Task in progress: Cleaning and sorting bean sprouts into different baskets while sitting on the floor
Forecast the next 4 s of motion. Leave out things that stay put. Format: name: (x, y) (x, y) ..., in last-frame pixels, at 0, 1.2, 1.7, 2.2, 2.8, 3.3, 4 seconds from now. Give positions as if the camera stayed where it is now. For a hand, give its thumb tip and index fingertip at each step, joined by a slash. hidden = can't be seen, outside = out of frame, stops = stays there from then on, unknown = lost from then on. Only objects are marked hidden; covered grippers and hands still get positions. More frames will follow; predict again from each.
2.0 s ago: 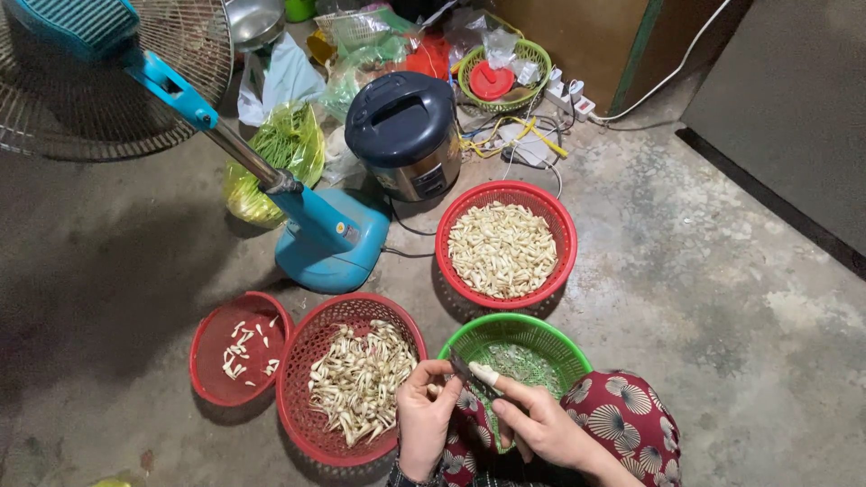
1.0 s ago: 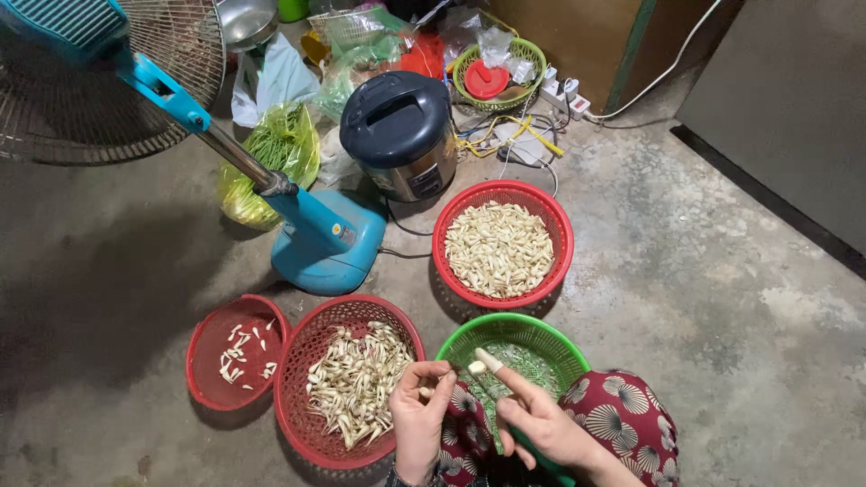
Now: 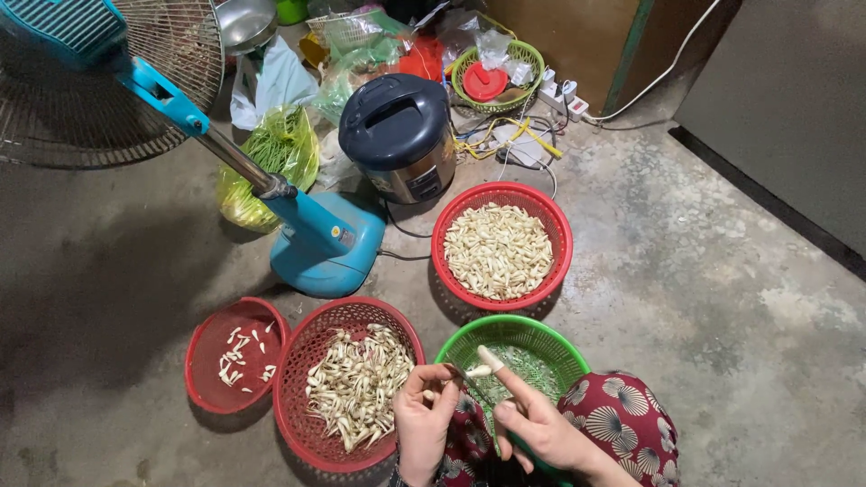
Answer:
small knife with green handle: (495, 409) (531, 409) (506, 417) (502, 416) (504, 416) (521, 413) (498, 414)
left hand: (457, 391)/(451, 379) (459, 393)/(454, 385) (462, 388)/(455, 380) (464, 392)/(457, 387) (462, 386)/(461, 373) (441, 370)/(447, 368) (453, 379)/(456, 365)
right hand: (496, 407)/(485, 352) (522, 369)/(503, 340) (501, 397)/(480, 359) (500, 407)/(473, 371) (501, 399)/(474, 369) (512, 382)/(487, 355) (495, 408)/(477, 360)

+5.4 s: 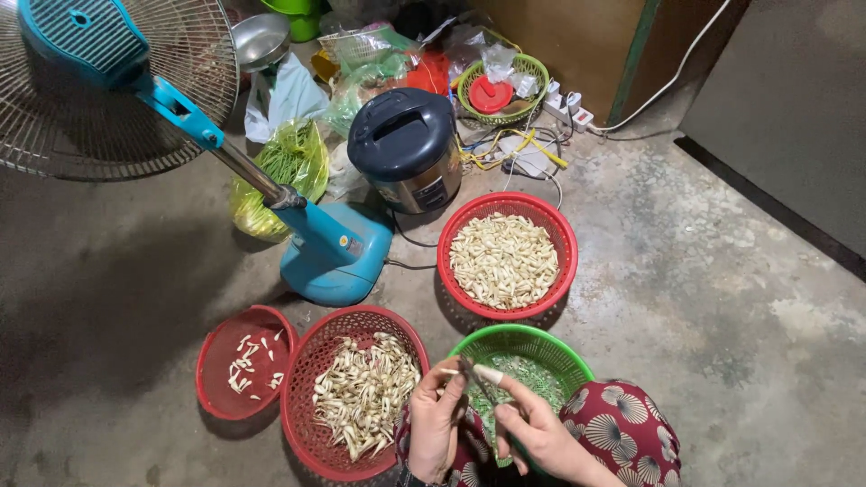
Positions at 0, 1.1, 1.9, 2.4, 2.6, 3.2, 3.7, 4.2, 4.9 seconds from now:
small knife with green handle: (498, 409) (537, 399) (498, 408) (498, 406) (497, 405) (508, 402) (495, 409) (500, 409) (529, 412)
slender white sprout: hidden hidden (470, 377) (474, 377) (476, 378) (486, 370) (491, 374) (488, 371) (484, 376)
left hand: (464, 381)/(464, 366) (494, 346)/(503, 317) (469, 389)/(472, 376) (469, 391)/(467, 382) (471, 394)/(471, 386) (470, 392)/(474, 371) (466, 382)/(465, 375) stops
right hand: (499, 409)/(483, 370) (530, 393)/(530, 341) (501, 419)/(483, 370) (505, 418)/(484, 377) (505, 416)/(486, 377) (512, 399)/(494, 360) (498, 412)/(506, 343) (501, 410)/(504, 347) (522, 388)/(499, 360)

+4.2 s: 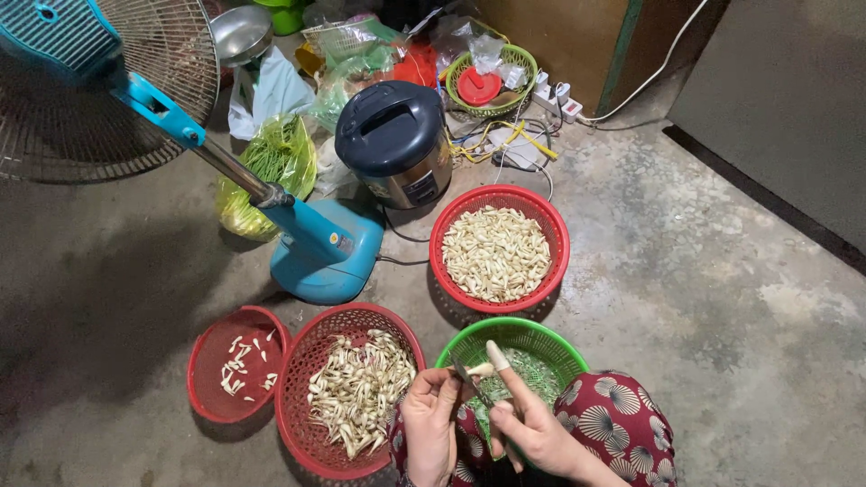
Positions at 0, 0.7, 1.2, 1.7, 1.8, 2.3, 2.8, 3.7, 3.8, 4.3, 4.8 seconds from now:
small knife with green handle: (492, 409) (522, 411) (502, 412) (510, 415) (521, 414) (509, 414) (512, 416) (509, 414) (492, 409) stops
right hand: (493, 410)/(495, 346) (514, 387)/(490, 359) (498, 404)/(479, 362) (503, 397)/(481, 365) (510, 388)/(487, 358) (502, 398)/(489, 351) (502, 396)/(493, 345) (503, 400)/(493, 347) (493, 413)/(484, 354) (497, 403)/(490, 348) (497, 409)/(482, 360)

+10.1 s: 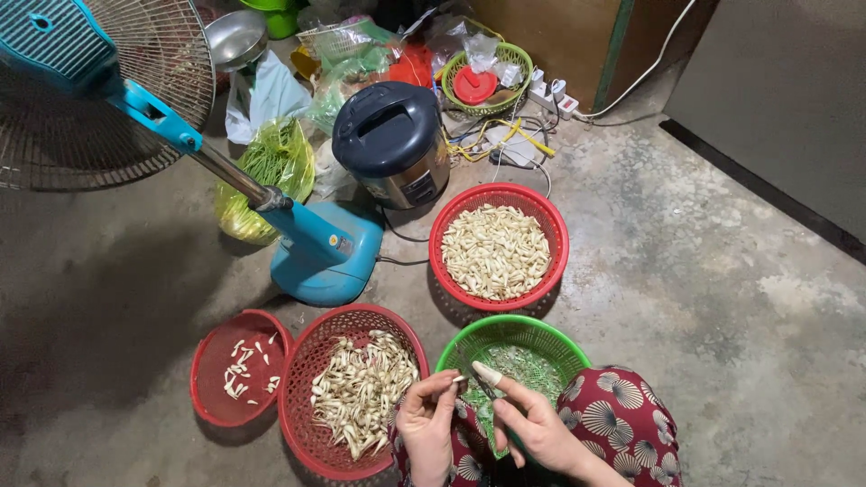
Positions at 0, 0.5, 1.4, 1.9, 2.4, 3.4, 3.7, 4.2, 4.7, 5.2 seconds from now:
small knife with green handle: (497, 409) (497, 409) (502, 413) (484, 413) (505, 413) (506, 413) (503, 417) (494, 414) (484, 406) (566, 380)
left hand: (455, 392)/(450, 383) (449, 389)/(444, 378) (450, 391)/(448, 385) (452, 397)/(455, 389) (451, 385)/(447, 377) (453, 391)/(450, 387) (454, 393)/(451, 388) (466, 387)/(458, 372) (455, 400)/(458, 387) (402, 327)/(396, 304)
right hand: (497, 405)/(478, 366) (496, 407)/(477, 366) (500, 401)/(477, 369) (489, 415)/(478, 358) (501, 399)/(483, 360) (502, 399)/(481, 360) (498, 399)/(478, 363) (491, 400)/(472, 369) (489, 412)/(476, 371) (575, 400)/(559, 357)

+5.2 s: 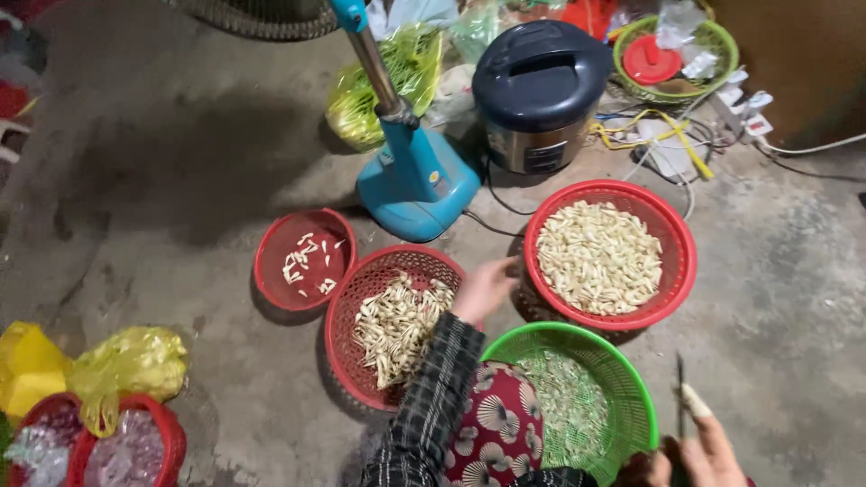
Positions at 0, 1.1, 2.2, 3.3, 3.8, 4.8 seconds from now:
small knife with green handle: (679, 426) (574, 415) (560, 430) (577, 443) stops
small handful of untrimmed sprouts: hidden (484, 317) (526, 383) (507, 390) (509, 394) (507, 387)
left hand: (515, 285)/(516, 259) (493, 317)/(497, 305) (532, 381)/(541, 367) (534, 402)/(536, 394) (537, 409)/(538, 401) (534, 393)/(533, 381)
right hand: (683, 451)/(680, 399) (571, 400)/(572, 344) (561, 420)/(555, 367) (579, 428)/(551, 385) (577, 428)/(553, 390) (578, 426)/(580, 364)

